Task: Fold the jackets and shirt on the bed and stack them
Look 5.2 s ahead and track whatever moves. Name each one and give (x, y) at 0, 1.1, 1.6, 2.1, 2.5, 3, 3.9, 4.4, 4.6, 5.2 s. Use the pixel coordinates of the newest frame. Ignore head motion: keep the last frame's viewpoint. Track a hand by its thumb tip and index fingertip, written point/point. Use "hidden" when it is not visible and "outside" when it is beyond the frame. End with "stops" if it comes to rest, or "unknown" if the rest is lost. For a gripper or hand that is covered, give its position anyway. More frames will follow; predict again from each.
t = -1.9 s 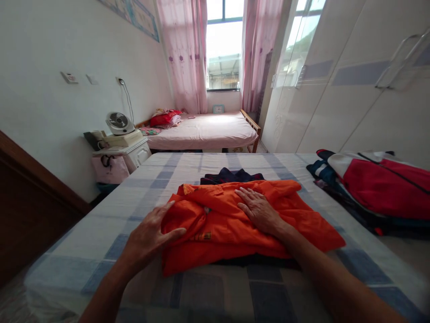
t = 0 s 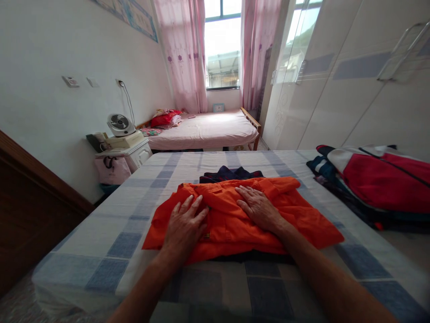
orange jacket: (239, 221) (234, 222) (231, 222) (231, 211) (270, 192) (291, 212) (290, 195) (241, 210) (241, 211) (242, 215)
left hand: (204, 221)/(208, 211) (161, 224)/(163, 221) (169, 231)/(168, 216) (170, 203)/(172, 190) (256, 163)/(256, 161) (271, 172)/(271, 165) (262, 164)/(261, 164) (210, 205)/(208, 206) (211, 206)/(208, 206) (214, 175)/(210, 172)
right hand: (238, 201)/(236, 189) (267, 199)/(266, 196) (248, 206)/(243, 196) (248, 223)/(243, 207) (254, 237)/(248, 218) (334, 275)/(322, 255) (330, 198)/(331, 188) (270, 193)/(267, 191) (271, 198)/(273, 186) (267, 175)/(267, 169)

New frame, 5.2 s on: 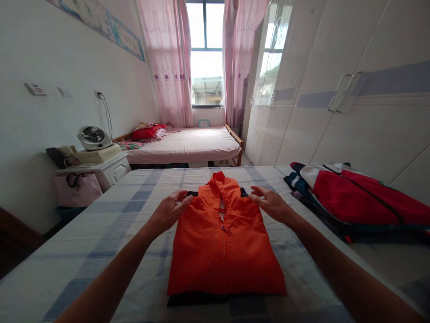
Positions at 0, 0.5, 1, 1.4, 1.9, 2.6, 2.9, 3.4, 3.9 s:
orange jacket: (224, 240) (224, 236) (225, 240) (224, 252) (223, 258) (224, 258) (224, 249) (222, 241) (220, 244)
left hand: (194, 198)/(191, 193) (213, 186)/(213, 178) (201, 204)/(206, 200) (197, 197)/(197, 203) (196, 264)/(215, 261) (212, 195)/(208, 200) (206, 196)/(208, 191) (219, 212)/(216, 200) (217, 209)/(216, 209)
right hand: (248, 195)/(248, 187) (232, 186)/(225, 179) (243, 205)/(231, 189) (246, 207)/(241, 208) (262, 286)/(256, 294) (233, 198)/(234, 203) (235, 198)/(232, 201) (228, 201)/(226, 192) (224, 215)/(231, 203)

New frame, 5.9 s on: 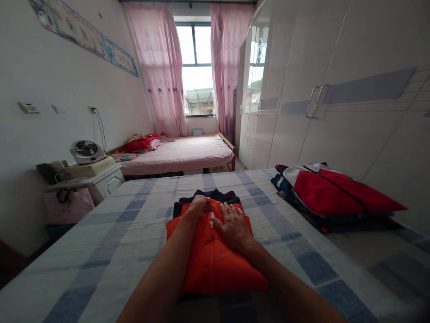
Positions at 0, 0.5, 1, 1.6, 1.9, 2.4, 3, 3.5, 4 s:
orange jacket: (214, 251) (214, 252) (213, 251) (214, 250) (213, 251) (212, 249) (209, 244) (212, 233) (211, 234)
left hand: (213, 192)/(213, 193) (217, 195)/(217, 196) (217, 202)/(218, 202) (215, 195)/(214, 197) (204, 194)/(211, 191) (198, 218)/(198, 208) (187, 277)/(214, 256) (187, 259)/(207, 231) (192, 267)/(213, 246)
right hand: (212, 219)/(221, 204) (213, 218)/(222, 204) (213, 218)/(222, 204) (212, 218)/(220, 201) (213, 217)/(218, 203) (214, 211)/(216, 202) (244, 265)/(234, 259) (218, 296)/(207, 281) (216, 265)/(211, 246)

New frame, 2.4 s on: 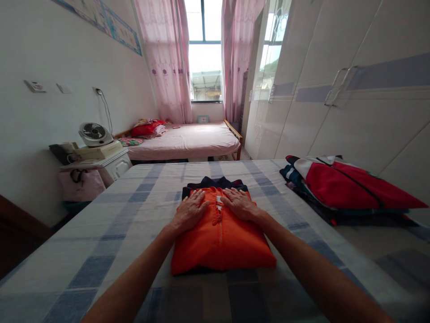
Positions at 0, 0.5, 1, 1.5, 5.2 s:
orange jacket: (220, 233) (220, 229) (231, 219) (225, 221) (366, 178)
left hand: (207, 204)/(208, 195) (199, 256)/(225, 240) (199, 240)/(220, 216) (204, 248)/(224, 231) (222, 245)/(232, 230)
right hand: (224, 199)/(224, 190) (258, 250)/(247, 244) (233, 276)/(219, 262) (228, 248)/(222, 231) (322, 168)/(313, 161)

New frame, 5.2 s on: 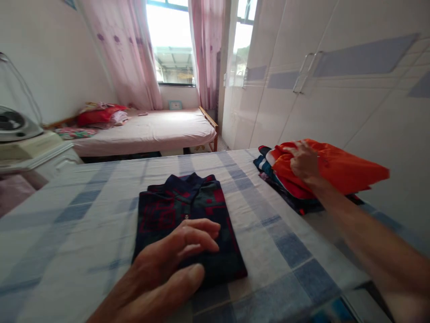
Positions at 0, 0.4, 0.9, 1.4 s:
orange jacket: (331, 166) (322, 170) stops
dark plaid shirt: (187, 215) (187, 215) (181, 222) (180, 225)
left hand: (180, 273)/(195, 247) (141, 308)/(190, 255) (153, 265)/(186, 228) (164, 277)/(188, 247)
right hand: (291, 157)/(283, 149) (256, 218)/(249, 210) (200, 309)/(192, 287) (186, 252)/(188, 244)

